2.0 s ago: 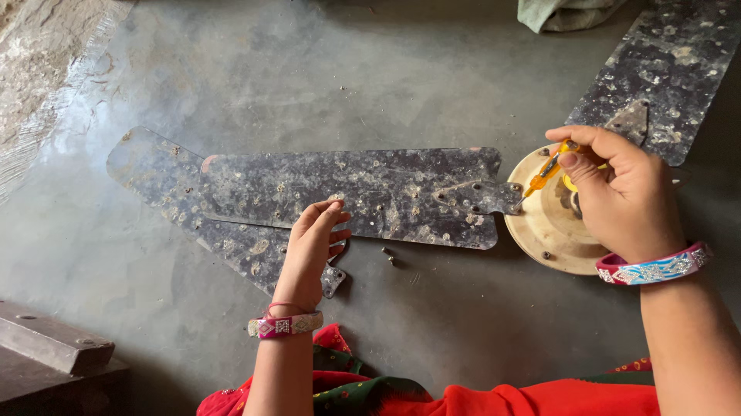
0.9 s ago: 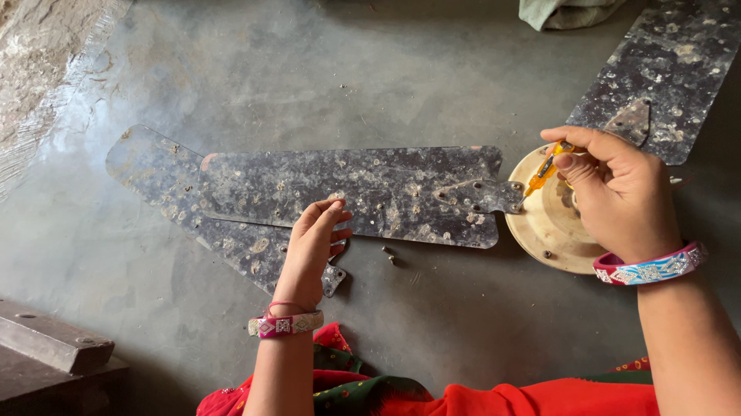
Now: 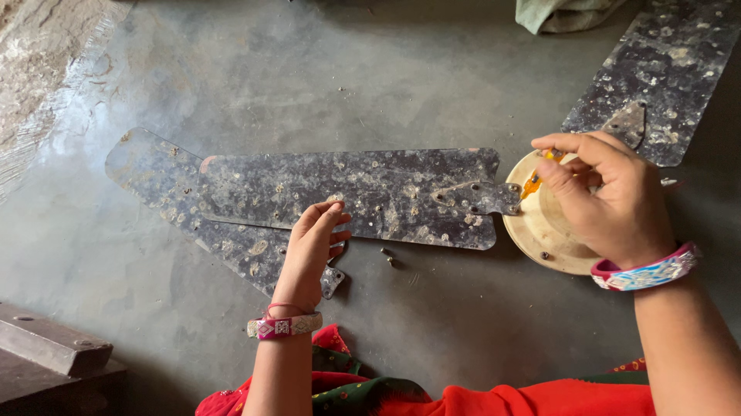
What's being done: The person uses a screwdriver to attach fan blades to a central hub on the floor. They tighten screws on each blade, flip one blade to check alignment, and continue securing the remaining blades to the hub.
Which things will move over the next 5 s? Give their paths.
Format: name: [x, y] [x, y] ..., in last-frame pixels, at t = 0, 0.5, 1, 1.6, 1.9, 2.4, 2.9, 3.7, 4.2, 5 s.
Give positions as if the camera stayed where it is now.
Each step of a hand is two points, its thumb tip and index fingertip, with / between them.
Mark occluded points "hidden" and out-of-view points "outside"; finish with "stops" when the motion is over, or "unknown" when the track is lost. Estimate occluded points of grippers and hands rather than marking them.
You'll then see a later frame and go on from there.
yellow-orange screwdriver: [536, 179] [542, 187] [545, 203] [552, 185] [543, 183] [546, 172] [554, 177] [549, 179] [546, 180] [541, 220]
right hand: [540, 166]/[540, 145] [553, 167]/[557, 148] [564, 207]/[553, 183] [563, 170]/[576, 146] [556, 173]/[544, 150] [537, 190]/[542, 149] [561, 160]/[574, 140] [547, 167]/[568, 149] [562, 168]/[555, 146] [567, 217]/[551, 197]

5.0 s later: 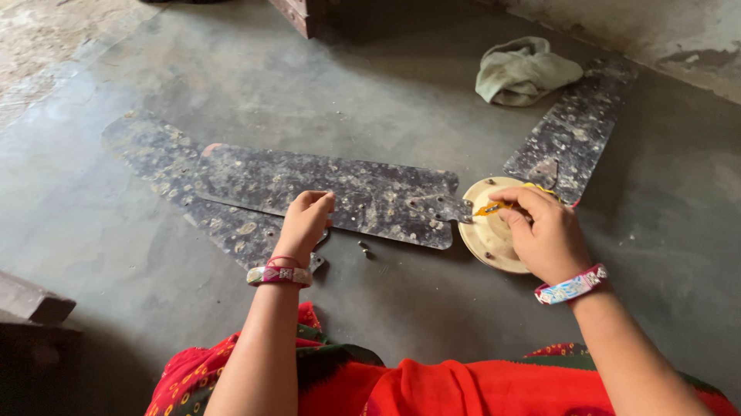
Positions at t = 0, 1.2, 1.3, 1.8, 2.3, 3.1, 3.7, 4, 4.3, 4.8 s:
yellow-orange screwdriver: [490, 209] [506, 197] [506, 197] [504, 198] [504, 198] [501, 188] stops
right hand: [506, 208]/[498, 193] [504, 191]/[521, 190] [501, 191]/[519, 190] [500, 191]/[518, 195] [499, 190]/[517, 196] [505, 192]/[514, 171] [505, 187]/[512, 170] [504, 187]/[501, 176] [499, 188]/[494, 177] [505, 185]/[519, 172]

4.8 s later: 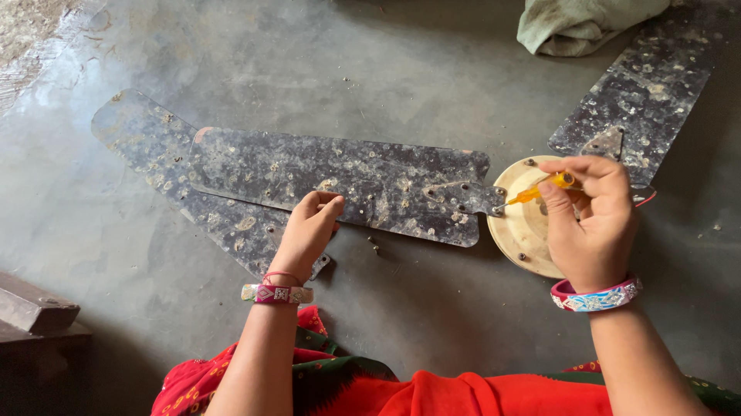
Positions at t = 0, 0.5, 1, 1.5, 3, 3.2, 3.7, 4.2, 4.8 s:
yellow-orange screwdriver: [536, 191] [527, 193] [527, 194] [530, 198] [533, 197] [527, 201] [547, 180] [482, 223] [422, 248]
right hand: [545, 183]/[566, 164] [537, 190]/[537, 177] [529, 201]/[538, 182] [536, 190]/[547, 178] [530, 185]/[558, 174] [526, 204]/[529, 193] [537, 188]/[539, 168] [469, 223]/[468, 203] [404, 247]/[403, 238]

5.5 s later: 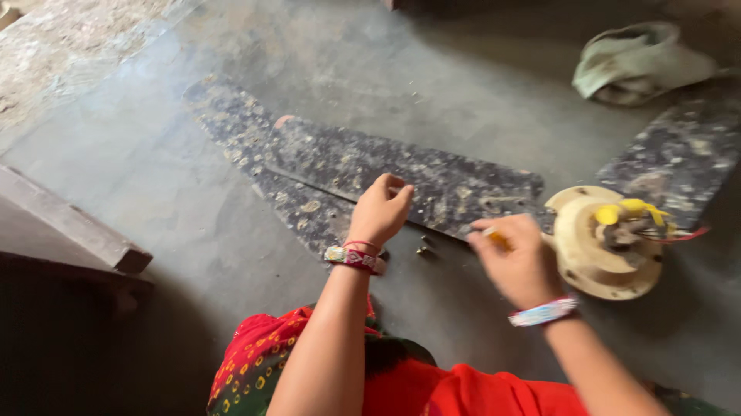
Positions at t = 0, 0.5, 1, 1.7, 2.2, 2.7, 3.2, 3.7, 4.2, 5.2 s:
yellow-orange screwdriver: [496, 237] [719, 262] [635, 233] [611, 190] [590, 196] [590, 194] [594, 188] [590, 190] [585, 195] [589, 182]
left hand: [412, 185]/[400, 184] [416, 200]/[404, 198] [433, 223]/[418, 214] [446, 202]/[436, 191] [454, 203]/[442, 189] [456, 204]/[444, 188] [456, 205]/[444, 191] [457, 207]/[447, 192] stops
right hand: [478, 239]/[481, 229] outside/[714, 236] [642, 235]/[653, 221] [620, 182]/[631, 180] [596, 182]/[607, 189] [595, 182]/[606, 184] [598, 176]/[612, 165] [600, 181]/[612, 170] [592, 187]/[599, 181] [610, 173]/[613, 162]

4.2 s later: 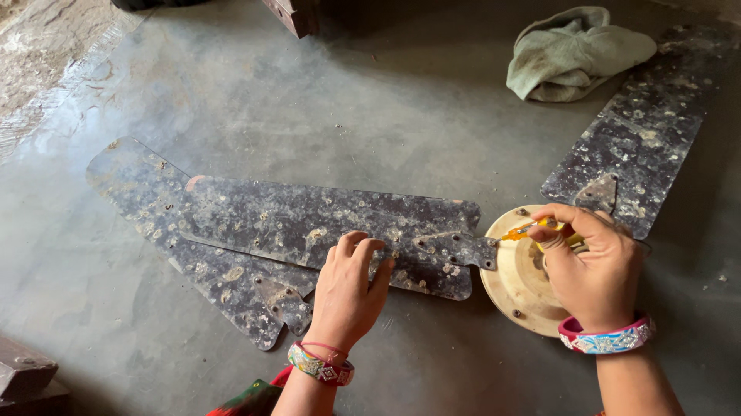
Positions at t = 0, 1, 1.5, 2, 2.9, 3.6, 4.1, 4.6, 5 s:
right hand: [532, 221]/[540, 211] [546, 208]/[548, 193] [542, 210]/[540, 200] [545, 212]/[550, 205] [538, 209]/[550, 213] [524, 217]/[546, 212] [534, 211]/[537, 205] [535, 210]/[552, 213] [551, 204]/[543, 198]

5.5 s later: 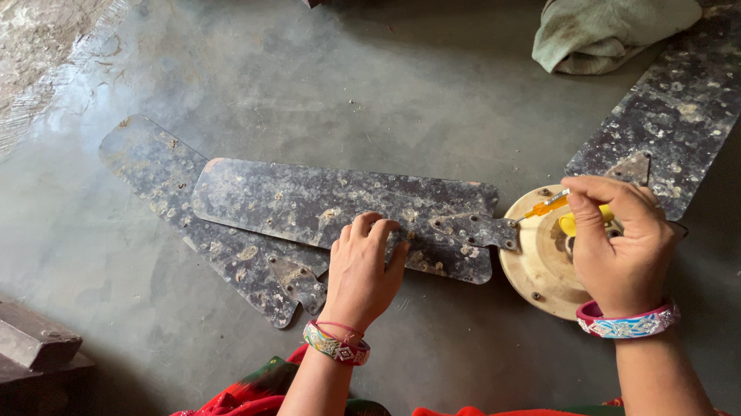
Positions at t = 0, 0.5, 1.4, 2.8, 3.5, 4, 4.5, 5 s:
right hand: [568, 184]/[573, 183] [539, 208]/[563, 187] [559, 188]/[568, 182] [554, 194]/[563, 190] [548, 199]/[559, 185] [562, 196]/[578, 187] stops

